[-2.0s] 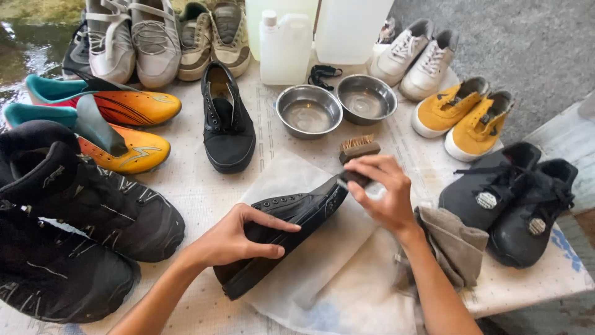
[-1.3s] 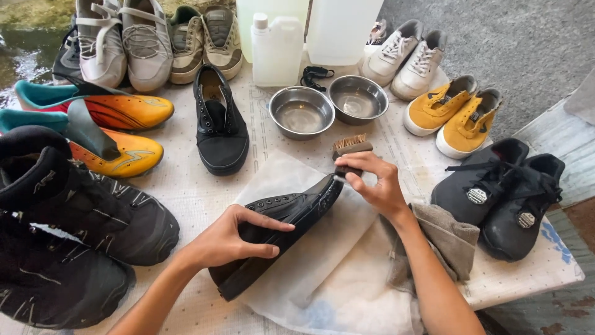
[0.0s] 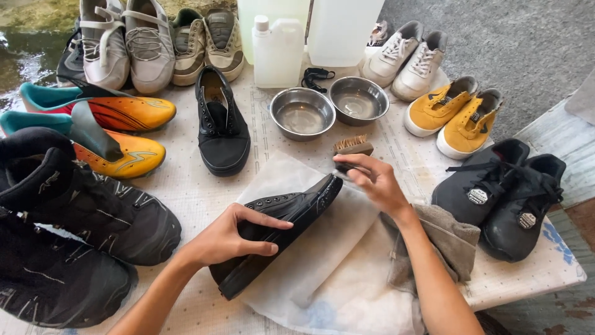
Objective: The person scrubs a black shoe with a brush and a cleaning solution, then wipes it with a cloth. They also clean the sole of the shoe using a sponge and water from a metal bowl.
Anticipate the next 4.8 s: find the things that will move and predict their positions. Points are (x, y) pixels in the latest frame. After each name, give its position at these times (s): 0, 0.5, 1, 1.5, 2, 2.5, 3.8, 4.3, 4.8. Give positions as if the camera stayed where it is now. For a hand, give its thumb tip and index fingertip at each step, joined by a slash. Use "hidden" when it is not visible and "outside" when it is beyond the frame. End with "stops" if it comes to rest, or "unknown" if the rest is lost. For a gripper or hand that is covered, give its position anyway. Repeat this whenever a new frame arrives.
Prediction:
right hand: (348, 169)/(336, 157) (353, 164)/(336, 160) (348, 172)/(342, 157) (345, 176)/(348, 155) (341, 187)/(344, 163) (339, 192)/(341, 171) (344, 178)/(347, 165) (352, 163)/(340, 152) (363, 159)/(354, 157)

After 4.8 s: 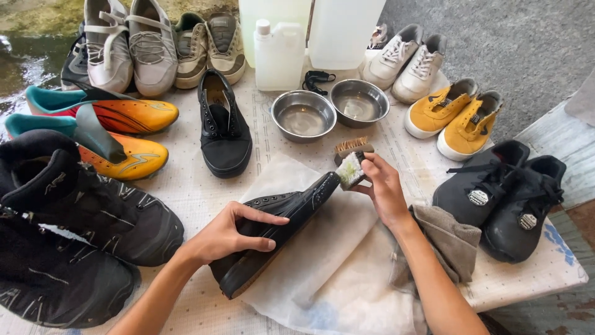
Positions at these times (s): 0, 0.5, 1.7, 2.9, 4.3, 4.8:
black canvas sneaker without laces: (273, 233) (272, 232) (279, 235) (290, 240) stops
dark brush with white bristles: (351, 169) (350, 165) (355, 169) (356, 180) (357, 180) (358, 188)
left hand: (277, 245)/(287, 218) (274, 244)/(283, 215) (284, 253)/(297, 231) (292, 264)/(314, 251) (291, 263)/(310, 245) (291, 261)/(308, 241)
right hand: (364, 160)/(354, 158) (356, 159)/(353, 154) (367, 160)/(342, 161) (367, 181)/(345, 176) (353, 186)/(345, 175) (350, 197)/(346, 181)

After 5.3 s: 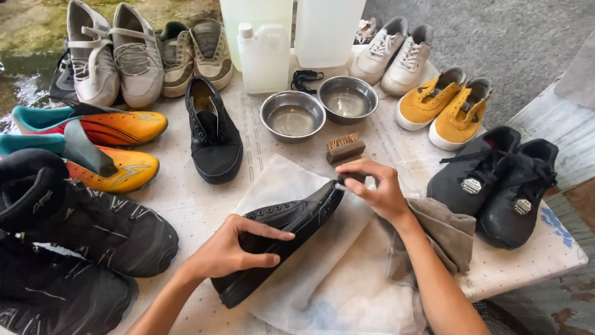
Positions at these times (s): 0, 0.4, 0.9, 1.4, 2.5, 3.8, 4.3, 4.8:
black canvas sneaker without laces: (277, 240) (277, 240) (277, 240) (275, 240) (270, 239) (265, 235) (265, 235) (271, 237)
dark brush with white bristles: (351, 179) (346, 181) (342, 188) (339, 196) (338, 171) (337, 169) (336, 170) (343, 170)
left hand: (280, 260)/(294, 237) (281, 260)/(295, 239) (281, 261)/(296, 239) (280, 260)/(293, 237) (270, 252)/(281, 224) (260, 246)/(270, 217) (261, 245)/(271, 217) (276, 260)/(290, 241)
right hand: (346, 180)/(338, 173) (338, 185)/(334, 168) (330, 193)/(333, 178) (329, 209)/(330, 183) (347, 161)/(334, 157) (347, 165)/(341, 155) (339, 169)/(337, 155) (355, 172)/(333, 156)

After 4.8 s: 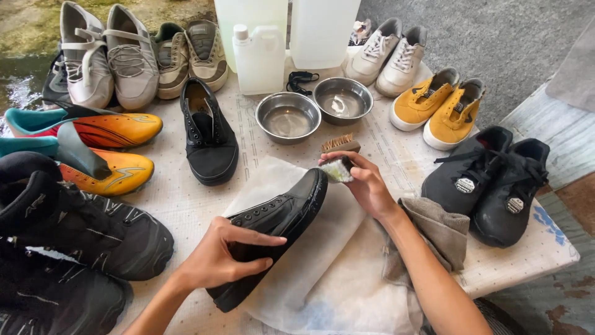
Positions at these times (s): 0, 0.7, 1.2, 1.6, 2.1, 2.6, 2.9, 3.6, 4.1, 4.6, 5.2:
black canvas sneaker without laces: (267, 237) (275, 239) (267, 234) (263, 235) (256, 238) (252, 235) (250, 237) (255, 236) (264, 235) (269, 228) (267, 226)
dark brush with white bristles: (337, 169) (345, 171) (343, 168) (380, 142) (375, 142) (284, 114) (279, 120) (286, 123) stops
grey wiping cloth: (427, 238) (427, 238) (427, 238) (427, 238) (427, 238) (427, 238) (427, 238) (427, 238) (427, 233) (417, 217) (388, 243)
left hand: (272, 260)/(285, 241) (267, 272)/(278, 258) (262, 260)/(269, 249) (255, 252)/(265, 236) (256, 254)/(267, 235) (253, 250)/(266, 233) (252, 252)/(266, 233) (256, 254)/(267, 239) (259, 259)/(271, 239) (263, 245)/(280, 219) (261, 243)/(279, 218)
right hand: (350, 172)/(328, 156) (360, 167)/(332, 160) (357, 172)/(333, 156) (408, 134)/(393, 130) (398, 133)/(387, 124) (269, 125)/(277, 106) (273, 130)/(279, 113) (364, 212)/(373, 189) (453, 211)/(444, 189) (448, 198)/(463, 201) (386, 228)/(383, 225)

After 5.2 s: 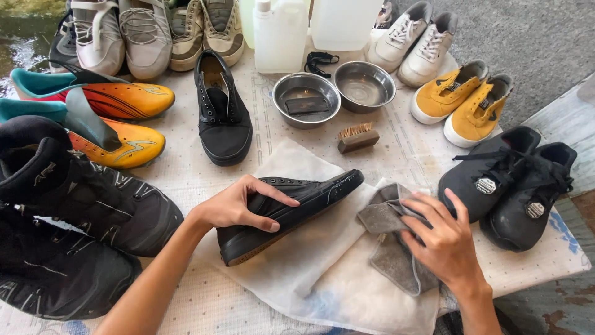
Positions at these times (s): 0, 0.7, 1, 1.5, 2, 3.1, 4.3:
grey wiping cloth: (402, 237) (383, 212) (382, 216) (385, 217) (388, 220) (381, 222) (381, 230)
right hand: (405, 223)/(403, 220) (360, 190)/(366, 203) (323, 215)/(322, 185) (351, 213)/(326, 185) (353, 199)/(340, 176) (332, 207)/(315, 188) (368, 192)/(354, 165)

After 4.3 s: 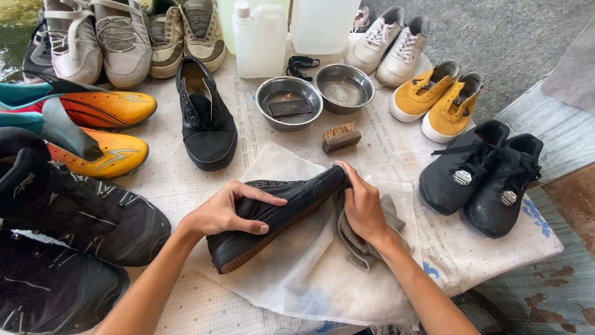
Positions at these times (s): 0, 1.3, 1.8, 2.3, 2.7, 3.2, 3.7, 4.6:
black canvas sneaker without laces: (274, 215) (285, 202) (284, 202) (266, 185) (272, 189) (275, 191) (271, 184) (276, 194)
grey wiping cloth: (367, 225) (368, 220) (365, 220) (355, 216) (360, 192) (347, 200) (349, 211) (348, 208)
left hand: (268, 231)/(284, 199) (277, 243)/(305, 235) (283, 242)/(308, 228) (264, 220)/(282, 199) (269, 230)/(296, 218) (270, 234)/(293, 221) (266, 223)/(284, 202) (277, 233)/(300, 223)
right hand: (353, 189)/(338, 163) (362, 171)/(345, 152) (362, 183)/(350, 161) (355, 198)/(345, 175) (359, 146)/(354, 123) (347, 173)/(344, 144) (313, 208)/(316, 180) (352, 175)/(353, 148)

